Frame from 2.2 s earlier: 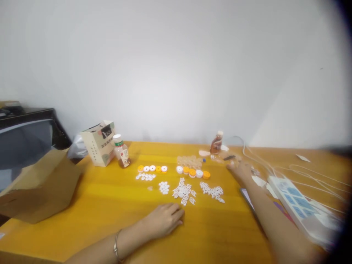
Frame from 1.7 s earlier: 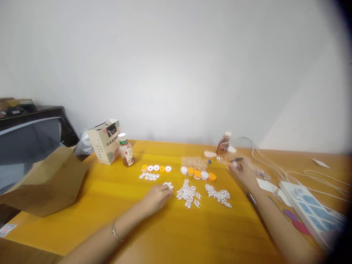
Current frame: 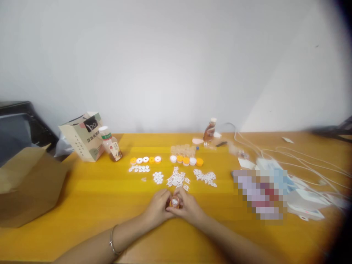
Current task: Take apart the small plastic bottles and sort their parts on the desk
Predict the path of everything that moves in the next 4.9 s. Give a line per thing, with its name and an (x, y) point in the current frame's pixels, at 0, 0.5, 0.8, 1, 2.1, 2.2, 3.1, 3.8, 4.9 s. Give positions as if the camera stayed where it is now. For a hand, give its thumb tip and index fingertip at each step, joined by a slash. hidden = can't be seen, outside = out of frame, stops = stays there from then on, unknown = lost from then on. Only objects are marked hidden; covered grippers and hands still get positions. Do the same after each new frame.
clear plastic bottle body: (175, 202) (173, 201) (174, 200) (173, 200) (174, 201) (174, 201) (177, 199) (202, 151) hidden
right hand: (169, 209)/(175, 199) (173, 208)/(172, 194) (174, 205)/(171, 191) (174, 206)/(171, 191) (172, 205)/(171, 201) (173, 204)/(171, 202) (176, 203)/(174, 200) (200, 153)/(202, 151) (173, 202)/(173, 204)

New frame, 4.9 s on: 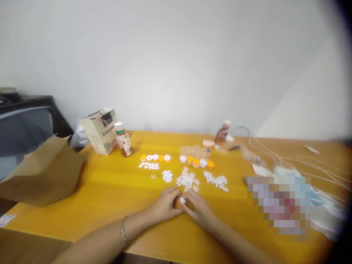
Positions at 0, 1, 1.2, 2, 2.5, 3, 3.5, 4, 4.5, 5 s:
small white plastic insert: (182, 200) (191, 187) (186, 182) (184, 184) (185, 187) (184, 183) (185, 186) (184, 183) (183, 183) (182, 182)
left hand: (186, 208)/(180, 202) (186, 215)/(183, 197) (183, 189)/(183, 179) (182, 188)/(186, 181) (183, 189)/(187, 184) (182, 187)/(184, 181) (183, 190)/(187, 183) (181, 187)/(186, 181) (181, 188)/(184, 180) (181, 185)/(184, 178)
right hand: (183, 202)/(182, 204) (193, 182)/(191, 185) (192, 180)/(190, 185) (184, 183)/(180, 184) (187, 183)/(180, 184) (190, 179)/(184, 180) (186, 181)/(187, 186) (186, 179)/(187, 184) (195, 172)/(193, 173) (191, 172)/(188, 170)

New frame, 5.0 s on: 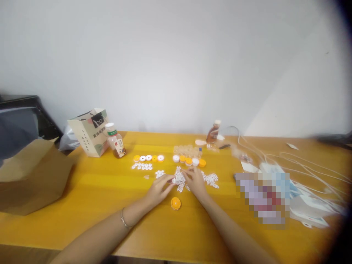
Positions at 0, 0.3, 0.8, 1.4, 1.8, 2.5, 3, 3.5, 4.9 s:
left hand: (174, 185)/(177, 177) (172, 184)/(177, 175) (173, 185)/(176, 178) (174, 182)/(177, 186) (175, 181)/(177, 187) (173, 180)/(174, 187) (173, 179)/(174, 184) (173, 178)/(173, 185) (176, 213)/(177, 201)
right hand: (183, 171)/(181, 170) (183, 171)/(181, 169) (178, 186)/(175, 183) (180, 183)/(176, 184) (181, 178)/(177, 182) (190, 170)/(190, 173) (184, 174)/(180, 172) (183, 176)/(179, 172) (213, 176)/(213, 176)

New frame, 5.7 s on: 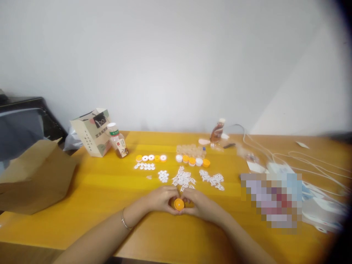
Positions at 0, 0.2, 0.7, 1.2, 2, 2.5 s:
orange round cap: (179, 204) (179, 203) (213, 166) stops
left hand: (181, 215)/(179, 202) (180, 214)/(180, 202) (179, 215)/(180, 202) (180, 215)/(180, 202) (180, 215)/(181, 202) (180, 205)/(181, 203)
right hand: (181, 211)/(182, 205) (183, 209)/(183, 205) (211, 169)/(214, 169) (213, 166)/(218, 168) (183, 208)/(185, 197) (180, 210)/(182, 203)

